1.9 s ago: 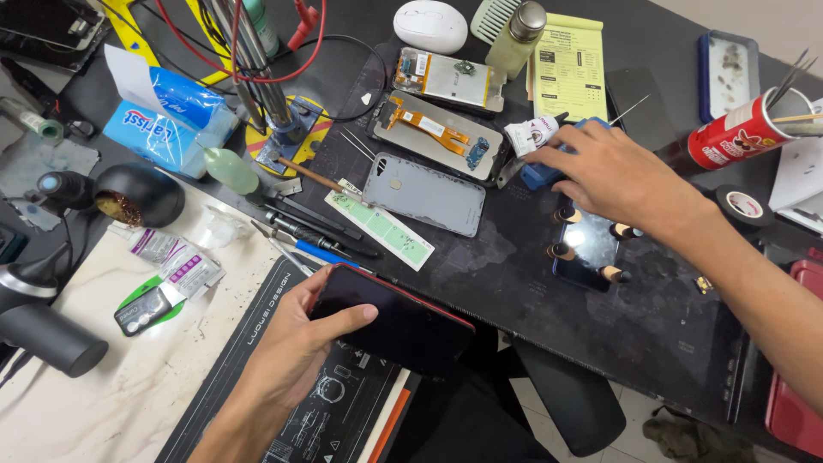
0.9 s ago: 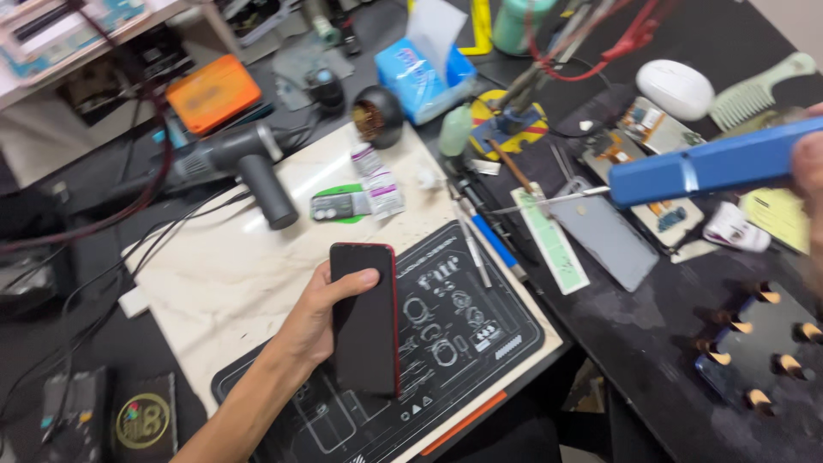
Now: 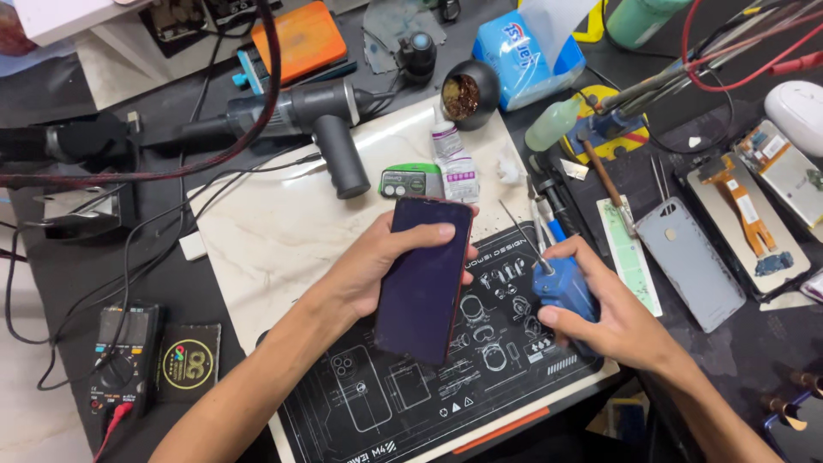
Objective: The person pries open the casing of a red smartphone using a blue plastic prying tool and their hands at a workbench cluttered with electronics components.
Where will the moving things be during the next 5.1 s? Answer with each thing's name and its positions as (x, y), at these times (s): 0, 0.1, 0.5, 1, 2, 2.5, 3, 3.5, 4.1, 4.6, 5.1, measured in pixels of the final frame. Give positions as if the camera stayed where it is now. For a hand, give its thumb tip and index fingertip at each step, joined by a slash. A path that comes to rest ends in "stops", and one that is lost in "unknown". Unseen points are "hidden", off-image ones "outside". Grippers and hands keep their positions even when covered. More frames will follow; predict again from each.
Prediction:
red smartphone: (423, 280) (423, 282) (423, 298) (427, 304) (426, 304) (426, 305) (426, 304) stops
blue tool with thin metal shaft: (566, 296) (570, 307) (602, 305) (607, 304) (601, 307) stops
left hand: (448, 235)/(469, 218) (451, 230)/(472, 217) (459, 246)/(480, 234) (466, 253)/(486, 247) (467, 255)/(487, 249) (468, 257)/(486, 250) (468, 255)/(487, 248) (468, 255)/(488, 248) (467, 252)/(486, 248) (467, 250)/(483, 247) (467, 249)/(479, 245)
right hand: (547, 317)/(543, 272) (549, 319)/(544, 282) (577, 334)/(577, 276) (581, 326)/(596, 263) (577, 329)/(589, 270) stops

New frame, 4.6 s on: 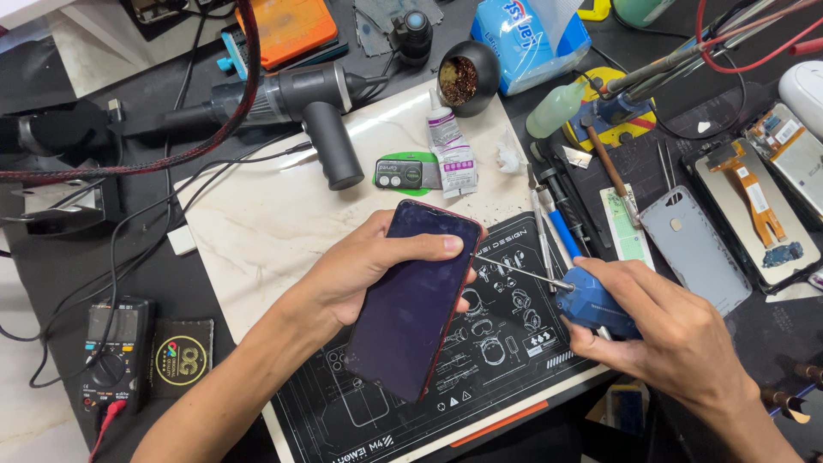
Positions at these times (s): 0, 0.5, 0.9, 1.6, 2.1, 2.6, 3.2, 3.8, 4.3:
red smartphone: (414, 300) (414, 296) (413, 296) (435, 310) (439, 306) (441, 322) stops
blue tool with thin metal shaft: (594, 302) (597, 300) (594, 304) (609, 294) (593, 333) (599, 328) (613, 328) (615, 333) (615, 335)
left hand: (454, 245)/(473, 240) (454, 245)/(469, 237) (454, 242)/(474, 233) (470, 251)/(482, 251) (448, 251)/(465, 249) (466, 303)/(473, 278) (470, 299)/(473, 276) stops
right hand: (574, 325)/(586, 265) (573, 323)/(588, 263) (573, 329)/(586, 266) (582, 317)/(595, 256) (567, 357)/(569, 291) (577, 350)/(591, 293) (600, 359)/(609, 288) (602, 366)/(612, 295) (603, 371)/(612, 297)

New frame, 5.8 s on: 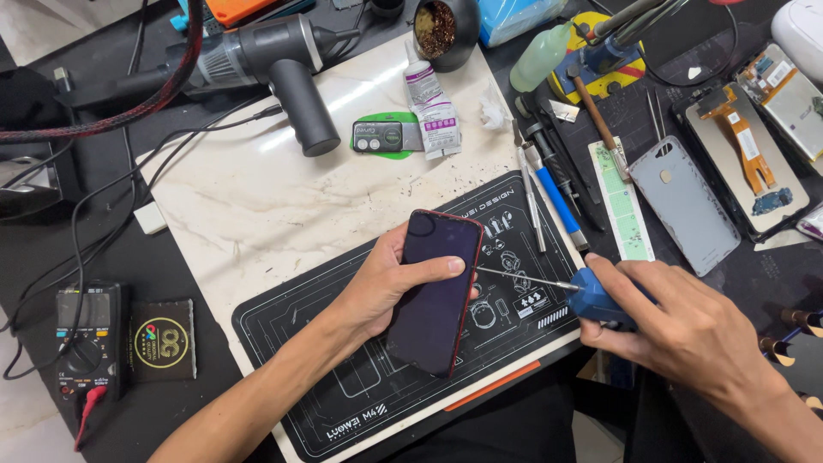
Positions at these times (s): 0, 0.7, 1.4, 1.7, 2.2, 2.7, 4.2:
blue tool with thin metal shaft: (604, 298) (594, 299) (596, 298) (596, 300) (589, 296) (583, 302) (585, 308)
right hand: (586, 333)/(596, 262) (578, 326)/(585, 260) (577, 322)/(588, 258) (578, 325)/(588, 261) (572, 317)/(581, 256) (569, 322)/(573, 263) (571, 325)/(574, 270)

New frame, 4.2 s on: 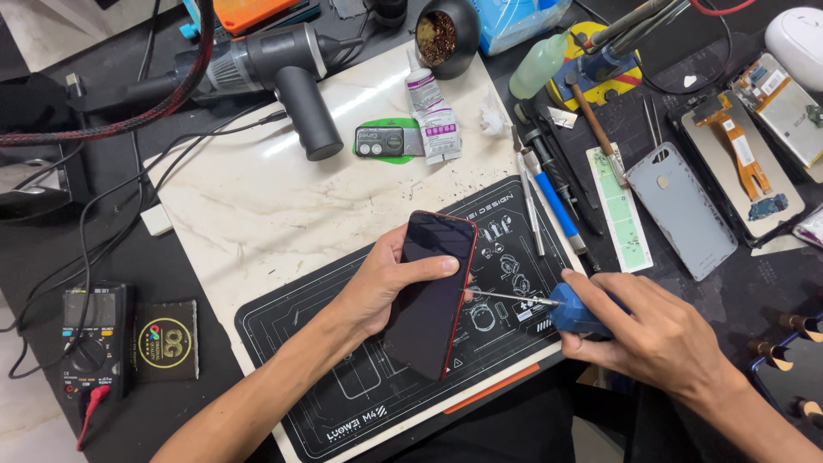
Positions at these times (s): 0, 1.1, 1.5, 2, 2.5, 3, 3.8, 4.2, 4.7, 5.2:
red smartphone: (430, 295) (428, 293) (428, 292) (426, 291) (431, 217) (431, 250) (431, 248) (431, 246) (426, 244) (424, 243)
blue tool with thin metal shaft: (583, 313) (580, 316) (579, 315) (579, 318) (595, 275) (592, 284) (589, 290) stops
left hand: (453, 265)/(457, 243) (453, 265)/(456, 243) (452, 264)/(457, 243) (448, 257)/(454, 239) (413, 180)/(430, 158) (454, 254)/(458, 192) (455, 260)/(458, 184) (453, 260)/(453, 179) (451, 256)/(449, 179) (446, 250)/(445, 177)
right hand: (569, 329)/(571, 275) (564, 336)/(566, 279) (563, 334)/(565, 279) (563, 334)/(567, 278) (568, 295)/(583, 230) (567, 302)/(580, 242) (564, 312)/(578, 250) (564, 315)/(580, 248) (565, 316)/(578, 250) (566, 317)/(578, 256)

